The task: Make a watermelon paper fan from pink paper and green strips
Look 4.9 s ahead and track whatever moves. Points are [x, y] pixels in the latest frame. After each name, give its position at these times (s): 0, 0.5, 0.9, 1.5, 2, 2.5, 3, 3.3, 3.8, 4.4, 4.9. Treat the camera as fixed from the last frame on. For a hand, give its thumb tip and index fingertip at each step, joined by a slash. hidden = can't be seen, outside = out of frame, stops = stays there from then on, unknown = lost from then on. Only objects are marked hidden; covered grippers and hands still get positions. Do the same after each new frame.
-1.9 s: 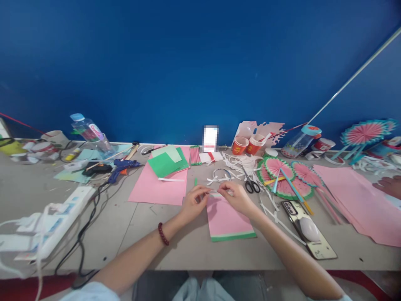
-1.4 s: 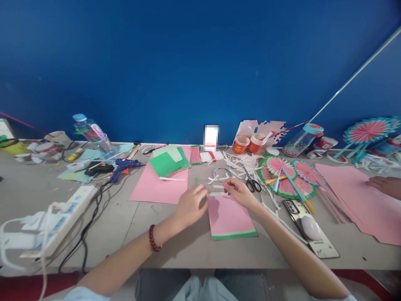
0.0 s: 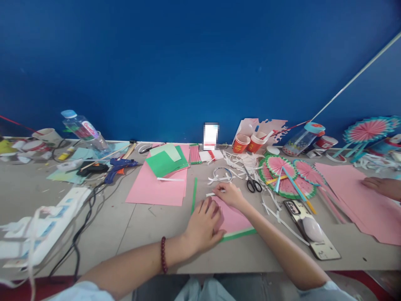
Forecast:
pink paper sheet with green edge: [231, 217] [231, 217] [231, 217] [231, 217] [231, 217] [231, 217] [231, 217] [231, 217] [232, 215] [232, 218] [222, 224]
left hand: [225, 232]/[221, 211] [224, 232]/[221, 211] [224, 232]/[221, 211] [225, 232]/[219, 209] [226, 231]/[217, 205] [226, 232]/[217, 205] [226, 231]/[217, 206] [226, 232]/[217, 207] [225, 234]/[219, 207] [220, 223]/[218, 205] [211, 206]/[211, 192]
right hand: [215, 189]/[215, 196] [215, 190]/[215, 195] [215, 190]/[215, 195] [215, 191]/[215, 195] [215, 191]/[216, 195] [216, 190]/[221, 192] [219, 190]/[222, 193] [220, 190]/[224, 191] [226, 187]/[225, 187] [219, 194]/[217, 194] [218, 196]/[215, 194]

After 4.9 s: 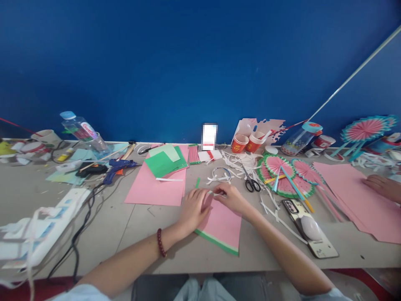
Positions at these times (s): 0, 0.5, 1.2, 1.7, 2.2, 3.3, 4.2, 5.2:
roll of double-sided tape: [220, 175] [220, 175] [220, 175] [220, 175] [220, 175] [220, 175] [222, 172] [213, 182]
short piece of white tape: [213, 193] [211, 195] [209, 194] [210, 197] hidden [249, 170] hidden hidden
left hand: [210, 205]/[211, 192] [209, 196]/[209, 194] [209, 197]/[212, 201] [209, 200]/[212, 206] [208, 200]/[211, 206] [208, 198]/[210, 204] [206, 202]/[207, 188] [207, 199]/[210, 189]
right hand: [217, 196]/[214, 194] [213, 195]/[211, 193] [212, 194]/[209, 195] [213, 196]/[209, 199] [213, 197]/[209, 200] [248, 167]/[248, 169] [228, 179]/[225, 179] [213, 194]/[210, 191]

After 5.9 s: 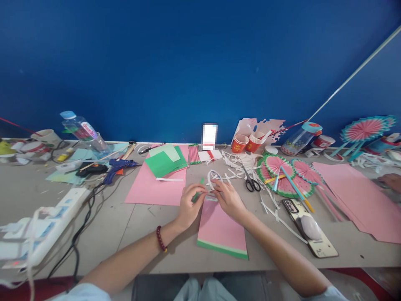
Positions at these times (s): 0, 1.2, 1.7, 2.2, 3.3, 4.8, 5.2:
roll of double-sided tape: [215, 181] [223, 185] [222, 184] [221, 184] [218, 182] [228, 174] [230, 173]
short piece of white tape: hidden [210, 188] [211, 191] [212, 195] [215, 192] hidden [226, 184]
left hand: [205, 193]/[207, 194] [202, 189]/[203, 190] [205, 191]/[205, 193] [205, 192]/[207, 195] [209, 195]/[210, 199] [215, 216]/[224, 201] [222, 228]/[224, 213]
right hand: [215, 190]/[211, 182] [220, 189]/[216, 181] [222, 190]/[215, 181] [219, 189]/[215, 181] [219, 189]/[219, 180] [231, 175]/[230, 178] [227, 179]/[229, 184]

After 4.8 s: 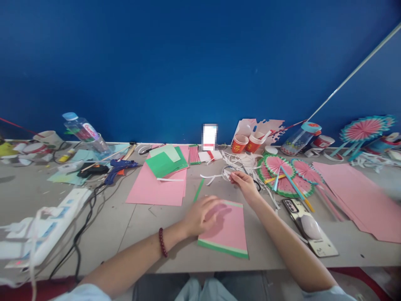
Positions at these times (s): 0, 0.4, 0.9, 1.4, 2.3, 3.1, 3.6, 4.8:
short piece of white tape: hidden [226, 184] [221, 196] [219, 198] [220, 197] [220, 198] [224, 197] [224, 196]
left hand: [215, 216]/[224, 201] [223, 228]/[224, 213] [222, 229]/[223, 214] [222, 229]/[222, 214] [221, 229]/[222, 212] [221, 229]/[222, 212] [221, 229]/[222, 212] [221, 219]/[220, 201]
right hand: [231, 175]/[230, 178] [227, 179]/[230, 184] [223, 194]/[227, 198] [224, 195]/[226, 199] [226, 195]/[226, 199] [225, 195]/[226, 198] [232, 192]/[232, 192] [227, 193]/[227, 196]

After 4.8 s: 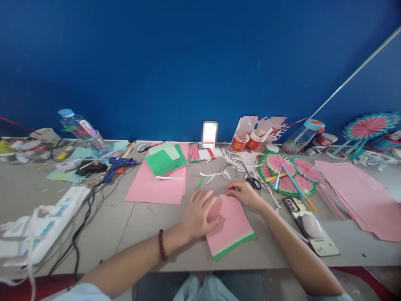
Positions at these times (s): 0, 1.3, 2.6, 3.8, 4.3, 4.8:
short piece of white tape: [224, 195] [214, 200] [214, 199] [215, 197] [214, 198] [217, 195]
left hand: [221, 217]/[220, 199] [217, 207]/[217, 202] stops
right hand: [227, 191]/[227, 195] [220, 198]/[216, 200] [221, 196]/[216, 198] [222, 195]/[217, 197] [221, 196]/[215, 198] [222, 192]/[220, 194]

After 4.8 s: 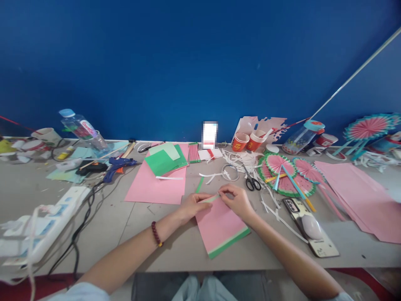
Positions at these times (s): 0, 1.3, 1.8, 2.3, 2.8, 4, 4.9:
pink paper sheet with green edge: [221, 223] [222, 217] [222, 216] [221, 212] [231, 218] [234, 219] [234, 219]
green paper strip: [200, 185] [200, 185] [200, 185] [200, 185] [200, 183] [209, 193] [238, 186]
short piece of white tape: [217, 196] [237, 182] hidden hidden hidden hidden hidden
left hand: [215, 205]/[217, 198] [207, 202]/[211, 192] [206, 203]/[211, 194] [205, 200]/[208, 190] [199, 189]/[202, 187] [194, 203]/[196, 202] [208, 192]/[208, 196]
right hand: [221, 192]/[220, 195] [238, 181]/[234, 180] [242, 179]/[239, 166] [233, 179]/[230, 177] [227, 188]/[225, 192] [216, 197]/[210, 203] [230, 180]/[226, 183]

